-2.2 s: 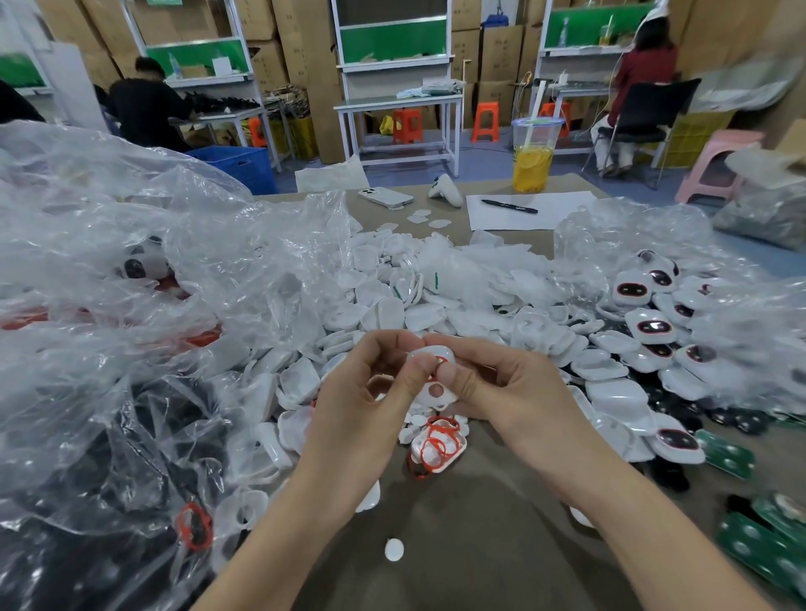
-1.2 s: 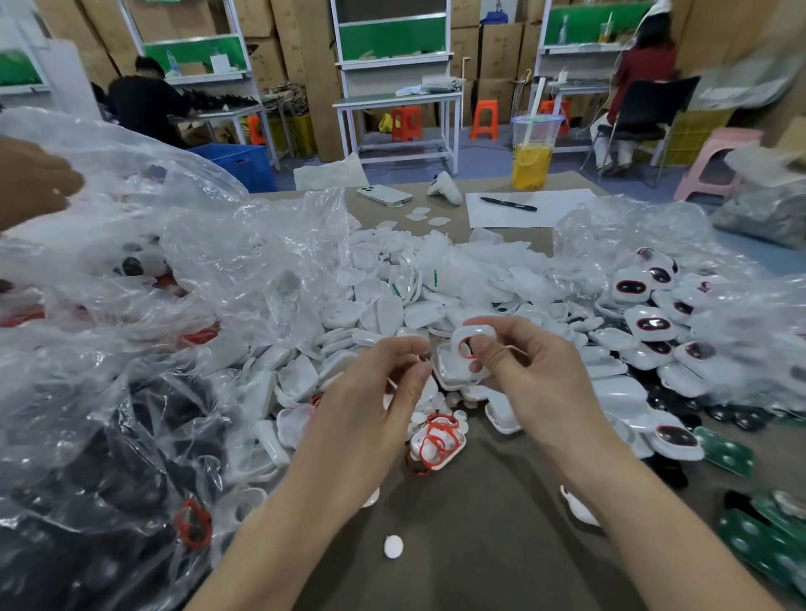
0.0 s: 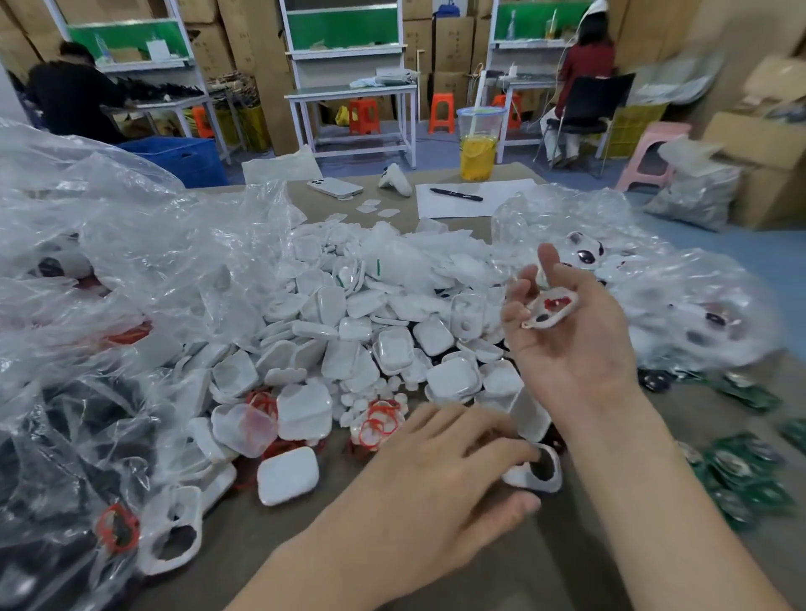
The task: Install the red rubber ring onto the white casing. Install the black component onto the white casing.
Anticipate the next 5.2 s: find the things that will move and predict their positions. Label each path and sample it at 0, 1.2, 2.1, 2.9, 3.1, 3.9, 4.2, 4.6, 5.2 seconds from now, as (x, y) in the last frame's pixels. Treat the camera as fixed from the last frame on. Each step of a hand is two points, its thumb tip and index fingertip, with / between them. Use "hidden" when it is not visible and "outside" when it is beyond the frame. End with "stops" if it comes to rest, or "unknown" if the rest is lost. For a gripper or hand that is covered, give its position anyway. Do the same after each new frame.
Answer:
white casing with two holes: (550, 309) (547, 314) (490, 318) (434, 326) (434, 323) (396, 348) (393, 349) (404, 357) (468, 312)
red rubber ring: (555, 304) hidden hidden (434, 318) (431, 315) (400, 335) (418, 326) (440, 315) (471, 300)
black oval component: hidden (484, 492) (411, 478) (416, 349) (414, 348) (399, 334) (397, 335) (407, 338) (470, 299)
white casing with two holes: (533, 469) (476, 447) stops
left hand: (533, 491)/(526, 454) (486, 366)/(489, 392) (428, 456)/(422, 432) (418, 365)/(423, 332) (416, 364)/(425, 332) (398, 327)/(377, 316) (393, 328)/(385, 313) (400, 334)/(407, 330) (391, 381)/(399, 383)
right hand: (536, 268)/(531, 248) (533, 261)/(511, 265) (477, 304)/(471, 284) (433, 335)/(420, 299) (432, 332)/(422, 295) (402, 352)/(403, 328) (399, 355)/(398, 331) (405, 350)/(406, 337) (465, 298)/(469, 284)

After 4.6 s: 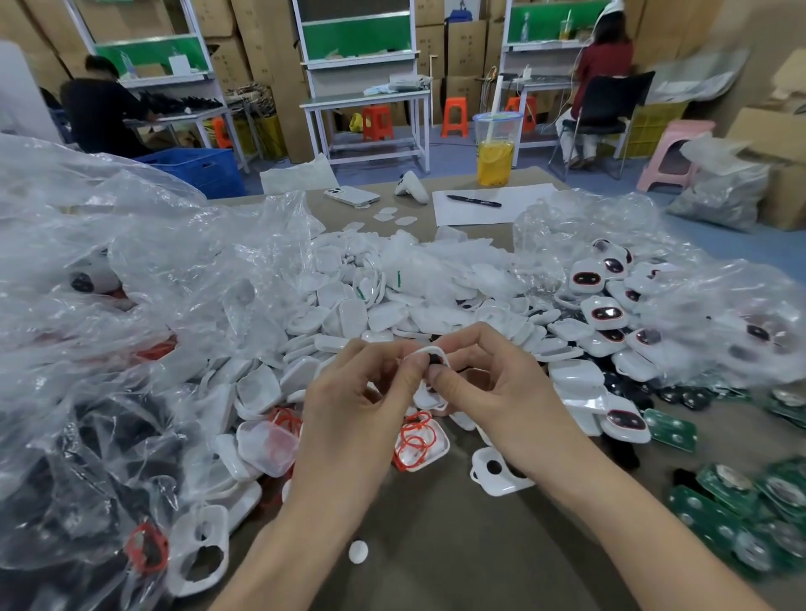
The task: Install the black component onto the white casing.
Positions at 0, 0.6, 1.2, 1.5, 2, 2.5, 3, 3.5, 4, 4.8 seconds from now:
white casing with two holes: (429, 377) (495, 329) (491, 331) (491, 331) (487, 332) (472, 338) (461, 347) (463, 346) (458, 349) (451, 348)
red rubber ring: (466, 333) (497, 316) hidden hidden hidden hidden (474, 343) (475, 345) (469, 348) (461, 347)
black oval component: (433, 359) (498, 316) (498, 318) (498, 319) (495, 319) (486, 329) (474, 342) (475, 345) (470, 348) (462, 347)
left hand: (425, 353)/(433, 349) (414, 399)/(422, 400) (428, 402)/(432, 402) (429, 412)/(427, 420) (432, 412)/(460, 417) (442, 385)/(448, 371) (417, 361)/(413, 328) (420, 354)/(428, 351) (412, 350)/(419, 343) (418, 350)/(423, 346)
right hand: (430, 370)/(431, 355) (491, 314)/(495, 300) (492, 317)/(482, 293) (491, 318)/(478, 298) (490, 319)/(477, 301) (482, 325)/(472, 310) (467, 338)/(461, 325) (467, 339)/(466, 329) (462, 343)/(462, 333) (454, 340)/(454, 332)

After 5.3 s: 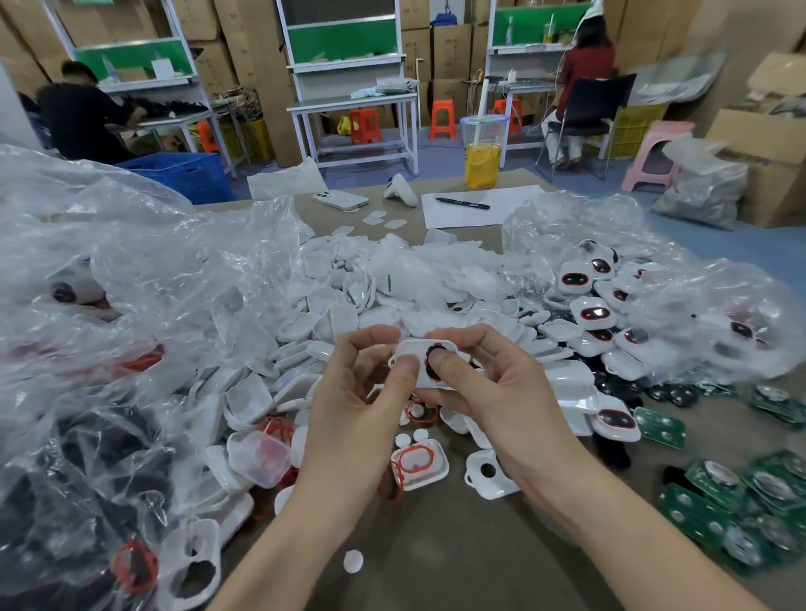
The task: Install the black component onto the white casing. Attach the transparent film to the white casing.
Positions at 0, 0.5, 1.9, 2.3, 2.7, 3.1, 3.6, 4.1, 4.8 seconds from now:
white casing with two holes: (423, 363) (421, 369) (471, 517) stops
red rubber ring: (436, 362) (432, 366) (484, 516) stops
black oval component: (436, 362) (432, 366) (484, 516) stops
left hand: (415, 357)/(403, 338) (410, 359)/(426, 338) (419, 467)/(439, 472) (407, 442)/(427, 462) (392, 442)/(423, 461) (391, 441)/(424, 461) (400, 413)/(420, 423) (389, 366)/(393, 360) (392, 360)/(400, 345)
right hand: (435, 352)/(431, 342) (428, 362)/(426, 354) (563, 488)/(544, 468) (649, 498)/(630, 464) (640, 502)/(612, 462) (583, 428)/(600, 372) (548, 380)/(545, 336) (475, 281)/(480, 256) (496, 326)/(495, 302)

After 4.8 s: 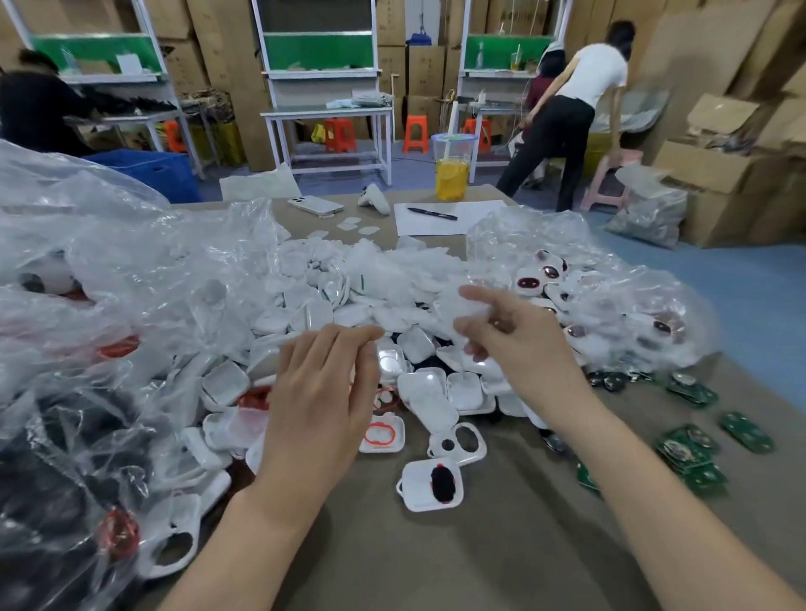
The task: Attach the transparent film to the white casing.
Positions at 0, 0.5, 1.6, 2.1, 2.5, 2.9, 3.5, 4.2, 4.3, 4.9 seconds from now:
transparent film: (461, 310) (417, 361) (422, 361) (407, 364) (396, 364) (395, 360) (413, 372) stops
left hand: (366, 344)/(373, 333) (397, 353)/(405, 341) (411, 360)/(421, 340) (387, 355)/(402, 339) (377, 362)/(389, 345) (372, 356)/(382, 342) (400, 362)/(408, 344) (404, 362)/(407, 351) (408, 368)/(412, 355) (407, 369)/(413, 360)
right hand: (457, 318)/(456, 297) (439, 350)/(422, 347) (432, 355)/(424, 335) (449, 345)/(434, 336) (430, 400)/(431, 377) (446, 357)/(441, 342) (424, 360)/(421, 354) (427, 360)/(409, 355) (426, 364)/(412, 361) (435, 361)/(417, 357)

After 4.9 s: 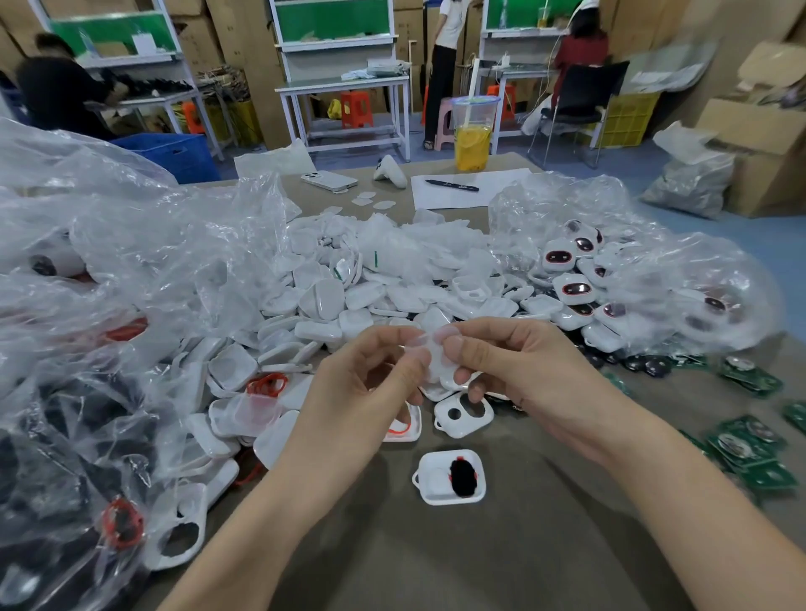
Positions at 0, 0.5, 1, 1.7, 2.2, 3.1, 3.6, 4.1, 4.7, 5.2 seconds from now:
transparent film: (432, 354) (441, 369) (448, 458) (456, 479) (458, 483) stops
left hand: (421, 353)/(428, 344) (418, 366)/(431, 365) (424, 433)/(441, 443) (435, 448)/(446, 447) (439, 451)/(443, 433) (439, 455)/(450, 427) (445, 463)/(459, 431) (414, 467)/(438, 450) (373, 509)/(447, 469) (371, 517)/(445, 490)
right hand: (452, 344)/(432, 340) (462, 355)/(440, 333) (501, 451)/(471, 408) (470, 502)/(452, 414) (468, 504)/(456, 409) (470, 516)/(458, 429) (468, 511)/(466, 499) (469, 508)/(470, 497) (470, 509)/(472, 497) (468, 507)/(450, 483)

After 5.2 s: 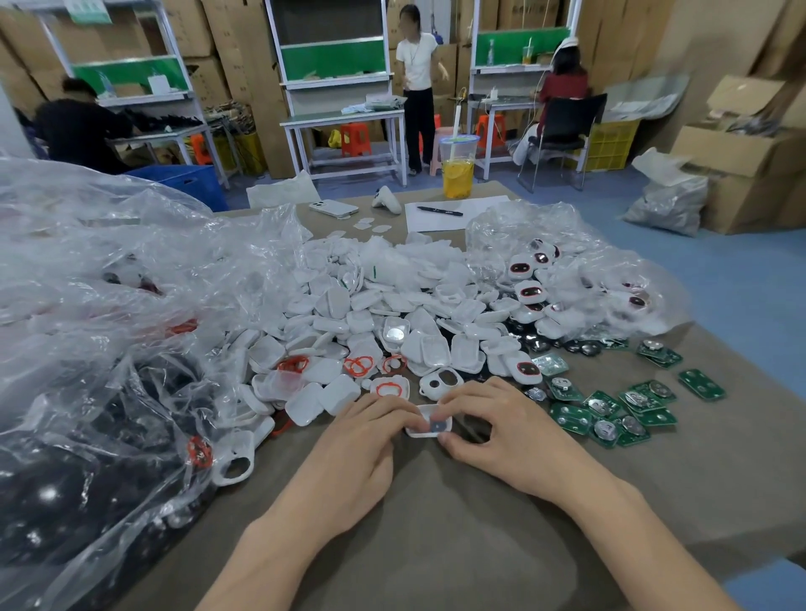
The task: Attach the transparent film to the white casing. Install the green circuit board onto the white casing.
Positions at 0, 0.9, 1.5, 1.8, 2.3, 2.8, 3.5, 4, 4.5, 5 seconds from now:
green circuit board: hidden hidden hidden hidden hidden (422, 375) (396, 391) (399, 385) (416, 386) (418, 396)
left hand: (372, 447)/(424, 429) (425, 439)/(427, 423) (411, 417)/(418, 385) (390, 396)/(399, 375) (378, 389)/(392, 373) (398, 401)/(400, 373) (382, 403)/(386, 397) (405, 404)/(392, 384) (406, 404)/(399, 372) (411, 413)/(414, 405)
right hand: (440, 439)/(428, 424) (439, 437)/(433, 429) (518, 365)/(509, 342) (527, 371)/(532, 345) (546, 355)/(541, 353) (429, 355)/(421, 352) (406, 405)/(402, 381) (413, 389)/(402, 373) (427, 373)/(411, 364) (469, 366)/(450, 350)

